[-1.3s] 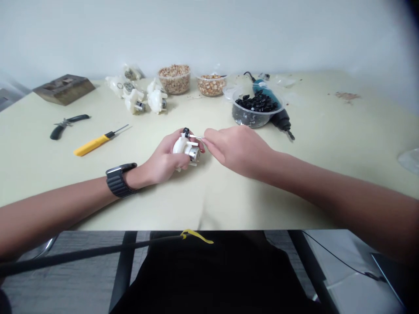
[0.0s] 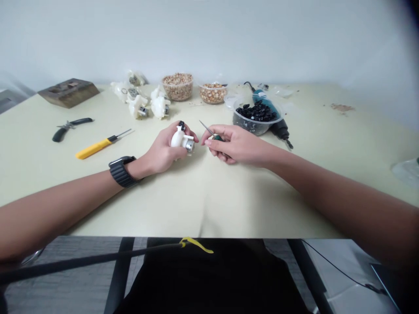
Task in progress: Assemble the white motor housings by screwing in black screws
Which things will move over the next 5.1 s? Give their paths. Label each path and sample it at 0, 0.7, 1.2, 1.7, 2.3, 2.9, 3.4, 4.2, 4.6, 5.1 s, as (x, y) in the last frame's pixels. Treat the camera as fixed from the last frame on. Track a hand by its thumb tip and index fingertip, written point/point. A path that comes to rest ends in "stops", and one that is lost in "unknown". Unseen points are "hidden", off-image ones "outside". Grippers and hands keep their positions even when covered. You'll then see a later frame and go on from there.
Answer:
white motor housing with black tip: (181, 140) (180, 141) (179, 142) (179, 142) (179, 143) (181, 144) (184, 148) (189, 151) (191, 153) (185, 146)
green-handled screwdriver: (215, 136) (212, 137) (210, 138) (212, 136) (211, 138) (208, 141) (213, 142) (208, 143) (209, 147) (215, 138)
left hand: (188, 156)/(190, 136) (183, 157)/(187, 140) (179, 155)/(188, 140) (174, 154)/(187, 140) (175, 155)/(187, 141) (181, 161)/(191, 144) (189, 163)/(194, 147) (193, 167)/(196, 149) (193, 168)/(195, 152) (185, 163)/(193, 145)
right hand: (202, 142)/(202, 146) (209, 143)/(208, 141) (206, 141)/(206, 142) (207, 140)/(208, 143) (206, 141)/(207, 145) (203, 143)/(209, 142) (204, 142)/(208, 151) (204, 146)/(210, 152) (200, 146)/(216, 160) (205, 143)/(206, 150)

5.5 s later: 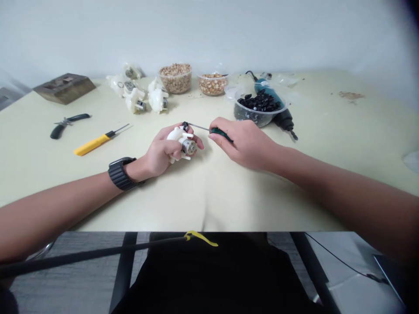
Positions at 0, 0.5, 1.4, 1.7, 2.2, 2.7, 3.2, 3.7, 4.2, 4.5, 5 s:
green-handled screwdriver: (215, 131) (215, 134) (208, 137) (215, 139) (216, 137) (215, 135) (209, 136) (207, 137) (208, 140) (208, 140) (212, 139)
left hand: (179, 155)/(191, 137) (179, 155)/(191, 137) (189, 162)/(190, 139) (195, 162)/(191, 139) (181, 157)/(191, 136) (179, 154)/(188, 138) (181, 158)/(189, 140) (183, 160)/(191, 141) (189, 162)/(194, 142) stops
right hand: (212, 137)/(210, 137) (211, 139)/(210, 140) (206, 140)/(209, 144) (203, 138)/(218, 153) (213, 141)/(209, 139) (213, 139)/(211, 140) (210, 138)/(214, 141) (206, 139)/(210, 147) (204, 143)/(208, 147) (202, 138)/(209, 153) (209, 141)/(207, 146)

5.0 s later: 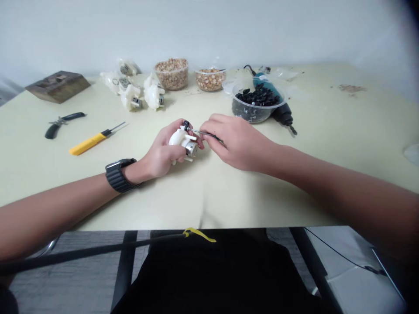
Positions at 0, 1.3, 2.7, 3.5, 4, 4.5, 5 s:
green-handled screwdriver: (209, 135) (205, 133) (212, 127) (210, 129) (213, 135) stops
left hand: (184, 157)/(191, 138) (192, 158)/(190, 137) (179, 146)/(182, 133) (175, 149)/(183, 135) (179, 158)/(188, 137) (175, 153)/(188, 136) (181, 159)/(189, 140)
right hand: (206, 137)/(204, 143) (200, 133)/(207, 148) (215, 135)/(213, 128) (215, 134)/(213, 126) (205, 141)/(216, 142) (209, 137)/(219, 139) (204, 137)/(212, 141)

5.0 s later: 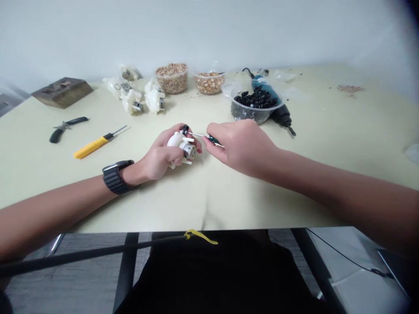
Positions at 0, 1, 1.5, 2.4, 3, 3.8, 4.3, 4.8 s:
white motor housing with black tip: (181, 145) (185, 146) (184, 137) (211, 140) (214, 132) (210, 127) (211, 120) (207, 125)
green-handled screwdriver: (211, 139) (206, 140) (215, 130) (232, 120) (237, 114) (239, 113) (244, 111) (241, 118)
left hand: (181, 162)/(189, 142) (189, 163)/(193, 145) (196, 154)/(187, 130) (196, 133)/(194, 146) (173, 125)/(164, 118) (167, 111)/(170, 104) (165, 150)/(170, 109) (174, 124)/(172, 92)
right hand: (204, 139)/(212, 143) (202, 146)/(209, 154) (194, 133)/(208, 142) (215, 133)/(208, 129) (219, 126)/(216, 122) (214, 126)/(213, 116) (218, 116)/(220, 108) (216, 124)/(213, 114)

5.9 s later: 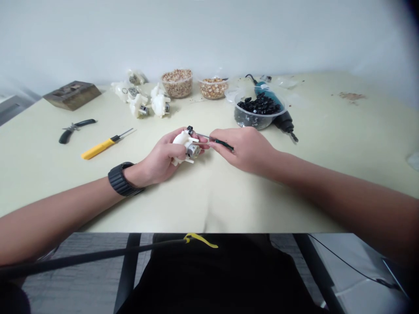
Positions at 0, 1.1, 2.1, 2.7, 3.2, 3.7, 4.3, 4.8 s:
green-handled screwdriver: (217, 141) (218, 139) (216, 141) (214, 140) (212, 141) (212, 140) (209, 137) (216, 141)
left hand: (188, 159)/(198, 139) (184, 160)/(198, 143) (187, 159)/(197, 142) (191, 161)/(203, 145) (193, 167)/(202, 148) (191, 162)/(199, 146) stops
right hand: (212, 144)/(211, 146) (215, 143)/(212, 140) (210, 144)/(210, 146) (211, 144)/(214, 146) (209, 144)/(218, 149) (208, 142)/(214, 148) (210, 139)/(214, 143) (207, 140)/(217, 153)

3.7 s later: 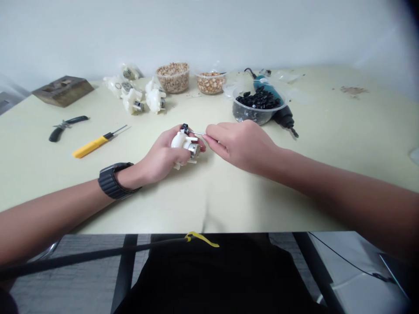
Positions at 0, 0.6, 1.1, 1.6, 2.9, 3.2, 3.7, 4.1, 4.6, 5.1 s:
white motor housing with black tip: (185, 145) (187, 142) (187, 144) (183, 135) (208, 134) (189, 134) (185, 140) (184, 143) stops
green-handled screwdriver: (209, 137) (207, 134) (214, 137) (217, 129) (232, 118) (219, 130) (222, 131) (220, 136) (217, 139) (213, 139)
left hand: (188, 160)/(196, 143) (189, 157)/(193, 139) (191, 159)/(193, 142) (195, 146)/(188, 127) (199, 139)/(201, 135) (212, 151)/(198, 125) (192, 152)/(199, 135) (187, 163)/(192, 136) (191, 162)/(194, 138) (187, 164)/(193, 143)
right hand: (206, 139)/(213, 145) (208, 136)/(213, 140) (204, 137)/(215, 150) (195, 133)/(203, 135) (215, 127)/(216, 124) (197, 141)/(206, 134) (212, 132)/(207, 136) (211, 137)/(211, 144) (207, 140)/(209, 147) (209, 141)/(212, 147)

